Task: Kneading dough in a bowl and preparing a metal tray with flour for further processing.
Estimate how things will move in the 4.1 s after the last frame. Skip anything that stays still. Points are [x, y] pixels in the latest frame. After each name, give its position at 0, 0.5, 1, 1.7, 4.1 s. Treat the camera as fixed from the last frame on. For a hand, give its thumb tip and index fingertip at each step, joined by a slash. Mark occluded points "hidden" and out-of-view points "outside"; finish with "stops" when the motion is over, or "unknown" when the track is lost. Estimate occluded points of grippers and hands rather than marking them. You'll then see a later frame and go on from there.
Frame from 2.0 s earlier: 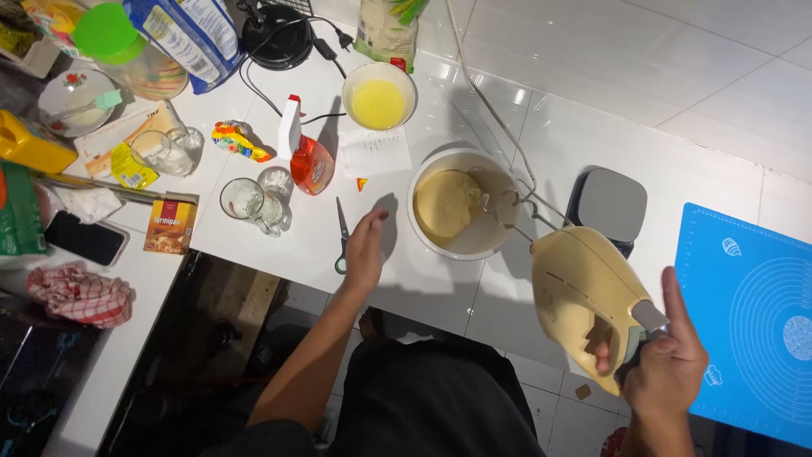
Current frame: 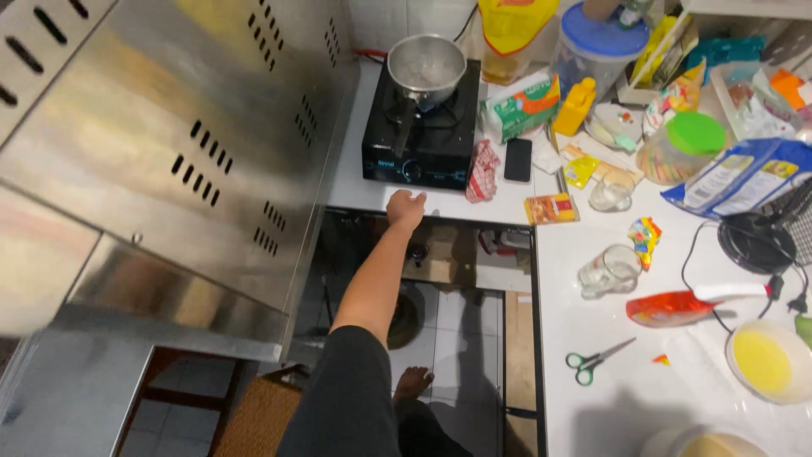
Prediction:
left hand: [423, 195]/[410, 195] [411, 177]/[412, 181] [482, 357]/[487, 344] outside outside

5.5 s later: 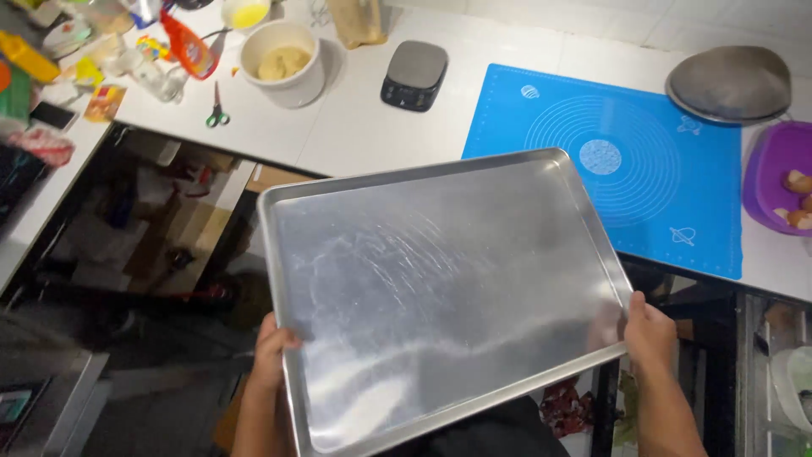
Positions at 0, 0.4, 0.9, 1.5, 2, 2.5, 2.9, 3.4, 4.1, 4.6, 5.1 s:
metal baking tray: [447, 294] [535, 192] [555, 124] [427, 99] [427, 99] [427, 99] [427, 99] [427, 99] [427, 99] [427, 99] hidden
white mixing bowl: [282, 63] [282, 63] [282, 63] [282, 63] [298, 87] [315, 103] [335, 121] [345, 131] [364, 153] [368, 154] [395, 147]
lump of yellow dough: [282, 63] [282, 63] [282, 63] [282, 63] [282, 63] [282, 63] [267, 73] [243, 50] [234, 46] outside outside
left hand: [292, 341]/[291, 325] [409, 177]/[407, 163] [454, 144]/[438, 135] [243, 75]/[229, 71] [246, 74]/[256, 75] [242, 77]/[253, 77] [248, 85]/[259, 82] [241, 79]/[253, 78] [244, 81]/[256, 79] [226, 64]/[234, 59] outside
right hand: [640, 294]/[623, 314] [705, 279]/[680, 304] unknown

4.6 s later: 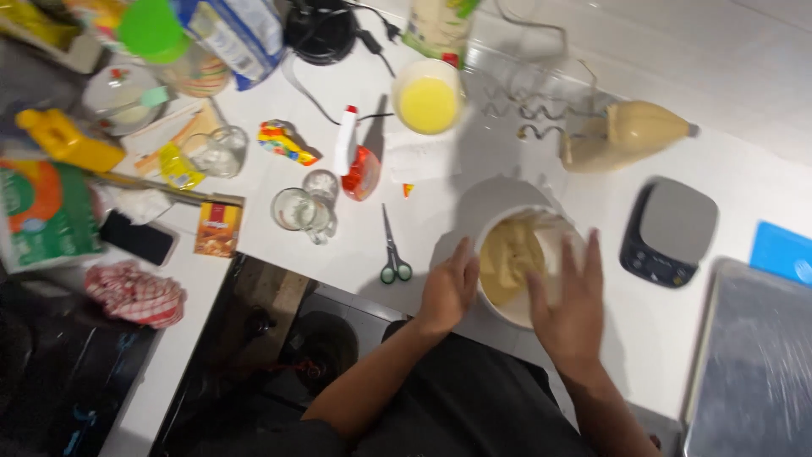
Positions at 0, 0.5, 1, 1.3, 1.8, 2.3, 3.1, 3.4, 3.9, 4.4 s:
blue flour bag: [232, 38] [232, 38] [239, 9] [265, 2] [321, 44] [301, 75] [320, 73] [317, 81] [312, 69] [297, 60]
left hand: [476, 265]/[470, 238] [500, 319]/[481, 221] [164, 17]/[173, 29] [222, 41]/[220, 22] [186, 96]/[174, 79] [228, 102]/[224, 90] [282, 101]/[235, 62] [285, 105]/[236, 55] [277, 101]/[229, 60] [235, 78]/[218, 64]
right hand: [531, 273]/[571, 243] [571, 334]/[530, 232] [505, 205]/[502, 170] [259, 74]/[230, 63] [272, 57]/[278, 60] [282, 61]/[292, 64] [300, 84]/[308, 87] [293, 82]/[302, 89] [284, 71]/[289, 80] [280, 51]/[287, 59]

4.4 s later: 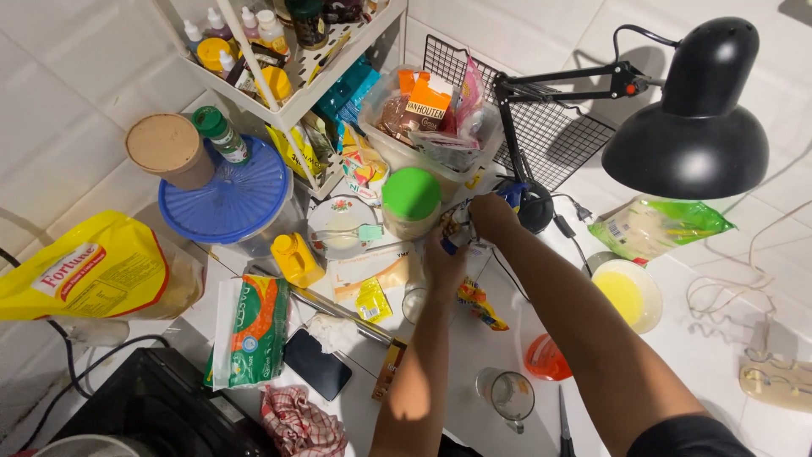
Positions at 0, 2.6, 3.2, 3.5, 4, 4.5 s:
left hand: [466, 245]/[442, 224] outside outside outside outside outside
right hand: [480, 213]/[485, 221] outside outside outside outside outside

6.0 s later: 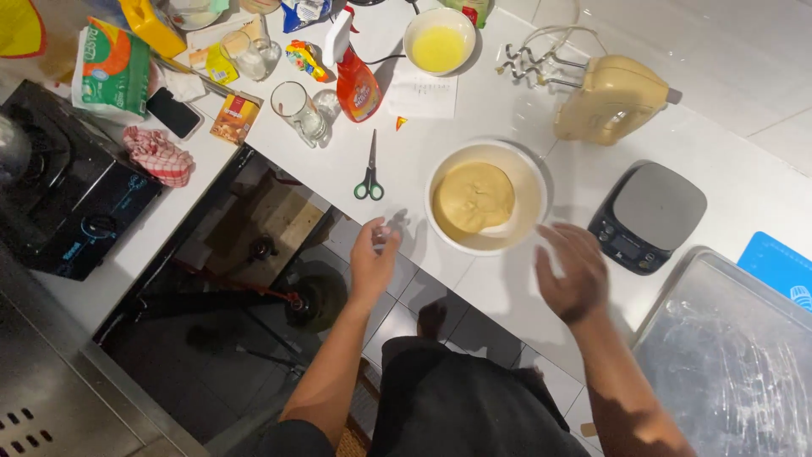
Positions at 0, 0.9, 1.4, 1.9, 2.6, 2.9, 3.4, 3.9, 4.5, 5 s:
white mixing bowl: [486, 197] [487, 189] [472, 198] [471, 196] [471, 201] [469, 198] [469, 195] [467, 205] [468, 203] [470, 198]
lump of yellow dough: [473, 197] [467, 197] [459, 190] [451, 187] [445, 192] [453, 199] [444, 187] [449, 211] [447, 222] [455, 217]
left hand: [398, 236]/[385, 220] [428, 171]/[438, 159] [422, 169]/[435, 164] [422, 168]/[433, 162] [423, 167]/[435, 160] [422, 165]/[433, 159] [423, 161]/[434, 155] [426, 166]/[436, 161] [427, 162]/[436, 159] [424, 159]/[434, 155]
right hand: [546, 245]/[551, 222] [475, 163]/[493, 173] [487, 159]/[505, 180] [431, 199]/[461, 179] [445, 218]/[466, 179] [480, 171]/[485, 188] [427, 181]/[437, 180] [440, 159]/[441, 177] [420, 230]/[433, 185] [456, 206]/[453, 188]

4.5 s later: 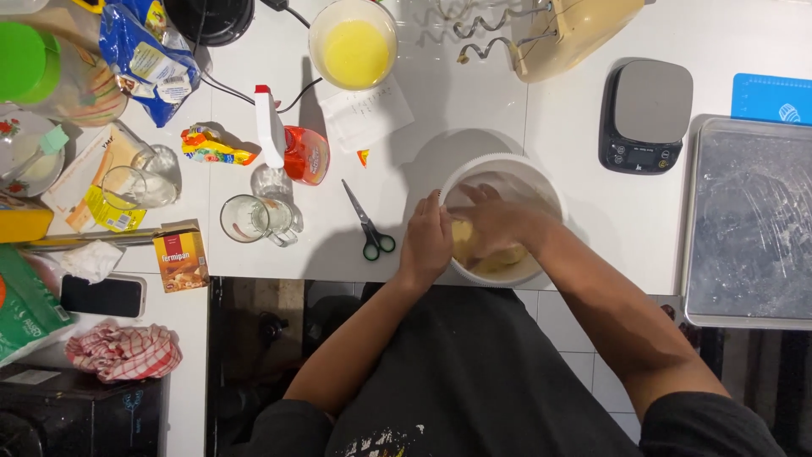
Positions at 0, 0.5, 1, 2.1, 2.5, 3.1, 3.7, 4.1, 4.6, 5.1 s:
white mixing bowl: [501, 220] [503, 216] [505, 214] [481, 238] stops
lump of yellow dough: [483, 242] [493, 238] [494, 227] [550, 220] [550, 237] [741, 363] outside outside [590, 280] [494, 242]
left hand: [442, 205]/[441, 191] [440, 206]/[439, 191] [442, 208]/[446, 191] [465, 146]/[535, 150] [500, 170]/[549, 154] outside outside outside [560, 287]/[550, 237] [526, 276]/[518, 214]
right hand: [471, 272]/[447, 214] [497, 233]/[476, 211] [504, 212]/[493, 204] [583, 361]/[544, 305] [776, 406]/[745, 275] outside outside outside [724, 362]/[727, 252] [639, 242]/[619, 151]

